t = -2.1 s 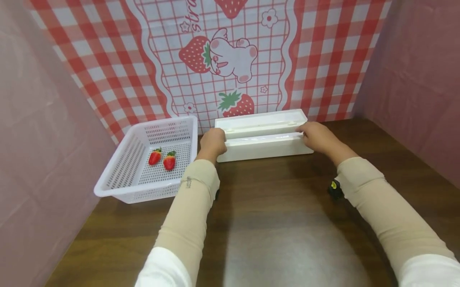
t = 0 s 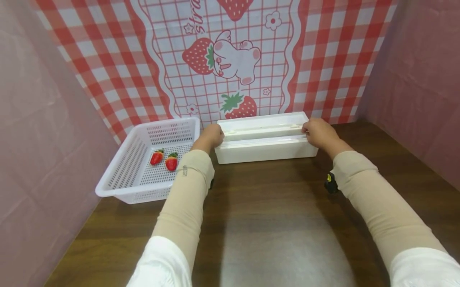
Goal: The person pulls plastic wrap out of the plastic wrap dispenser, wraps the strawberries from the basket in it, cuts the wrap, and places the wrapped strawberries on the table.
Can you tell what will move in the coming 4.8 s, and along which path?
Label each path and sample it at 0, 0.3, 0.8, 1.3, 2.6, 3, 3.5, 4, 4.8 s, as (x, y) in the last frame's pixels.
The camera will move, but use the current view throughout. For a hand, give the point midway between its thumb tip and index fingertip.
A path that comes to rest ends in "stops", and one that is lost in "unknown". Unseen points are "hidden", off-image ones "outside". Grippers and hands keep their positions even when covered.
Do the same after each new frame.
clear plastic wrap: (264, 139) (265, 138) (264, 137) (264, 134) (265, 129) (264, 128) (265, 124) (266, 122) (265, 117)
left hand: (225, 138) (230, 139) (228, 134) (225, 132) (223, 122) (222, 118) (222, 112) (222, 107) (220, 99)
right hand: (308, 133) (308, 132) (309, 130) (308, 126) (312, 115) (313, 112) (314, 106) (316, 100) (318, 90)

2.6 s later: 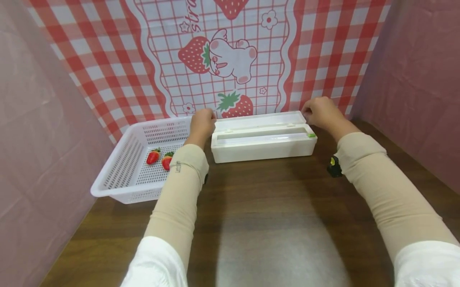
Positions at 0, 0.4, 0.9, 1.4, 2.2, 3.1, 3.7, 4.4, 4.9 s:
clear plastic wrap: (261, 128) (261, 127) (261, 123) (262, 121) (261, 117) (261, 112) (261, 108) (261, 103) (262, 101)
left hand: (219, 121) (218, 117) (218, 112) (218, 106) (216, 98) (213, 88) (212, 82) (210, 72) (208, 65)
right hand: (307, 114) (308, 111) (310, 105) (312, 99) (314, 90) (316, 79) (319, 70) (323, 60) (325, 52)

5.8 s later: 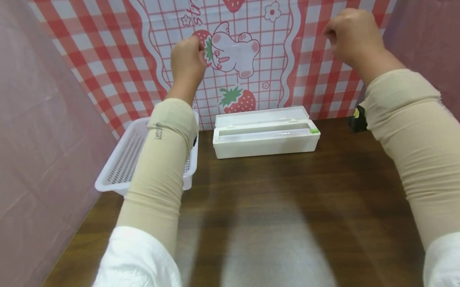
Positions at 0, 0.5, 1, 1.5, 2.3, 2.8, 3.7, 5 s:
clear plastic wrap: (264, 91) (266, 88) (269, 93) (273, 126) (271, 166) (272, 176) (271, 179) (267, 181)
left hand: (205, 50) (205, 46) (202, 56) (205, 118) (217, 202) (223, 219) (224, 225) (233, 196)
right hand: (335, 32) (337, 26) (349, 40) (363, 105) (349, 190) (337, 212) (339, 219) (298, 191)

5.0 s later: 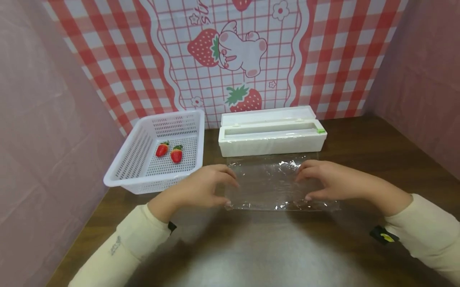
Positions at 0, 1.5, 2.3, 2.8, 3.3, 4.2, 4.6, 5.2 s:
red strawberry: (176, 155) (176, 155) (176, 155) (176, 155) (180, 153) (180, 150) (181, 141) (181, 129)
left hand: (238, 194) (195, 130) (189, 139) (185, 147) (183, 156) (186, 148) (187, 140) (189, 127)
right hand: (304, 191) (301, 190) (297, 184) (295, 184) (296, 187) (298, 190) stops

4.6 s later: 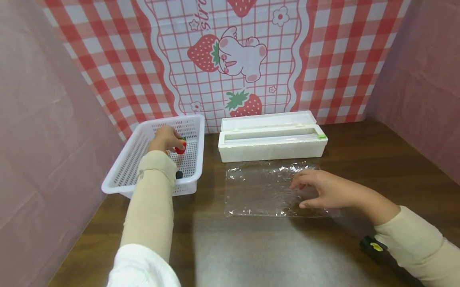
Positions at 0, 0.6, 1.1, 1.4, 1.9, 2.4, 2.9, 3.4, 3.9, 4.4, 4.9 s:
red strawberry: (180, 147) (181, 135) (188, 128) (195, 128) (215, 142) (234, 156) (252, 172) (270, 188) (275, 192) stops
left hand: (187, 145) (188, 132) (197, 126) (204, 129) (223, 143) (242, 158) (258, 174) (275, 188) (280, 191) (280, 192) (261, 194)

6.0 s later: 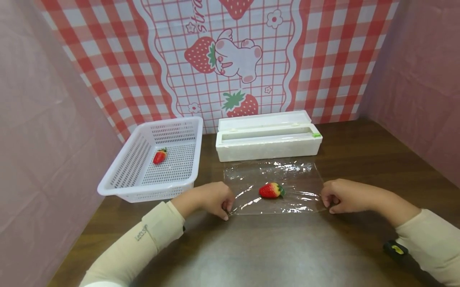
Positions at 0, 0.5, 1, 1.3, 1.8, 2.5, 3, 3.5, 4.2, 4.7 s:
clear plastic wrap: (272, 184) (273, 184) (273, 181) (273, 178) (273, 177) (272, 176) (272, 176) (271, 176) (271, 175) (270, 172)
left hand: (230, 214) (231, 213) (230, 206) (230, 195) (230, 186) (229, 190) (228, 191) (256, 192) (263, 190) (263, 181)
right hand: (332, 208) (332, 205) (332, 199) (331, 192) (327, 183) (322, 188) (324, 186) (297, 186) (290, 189) (289, 184)

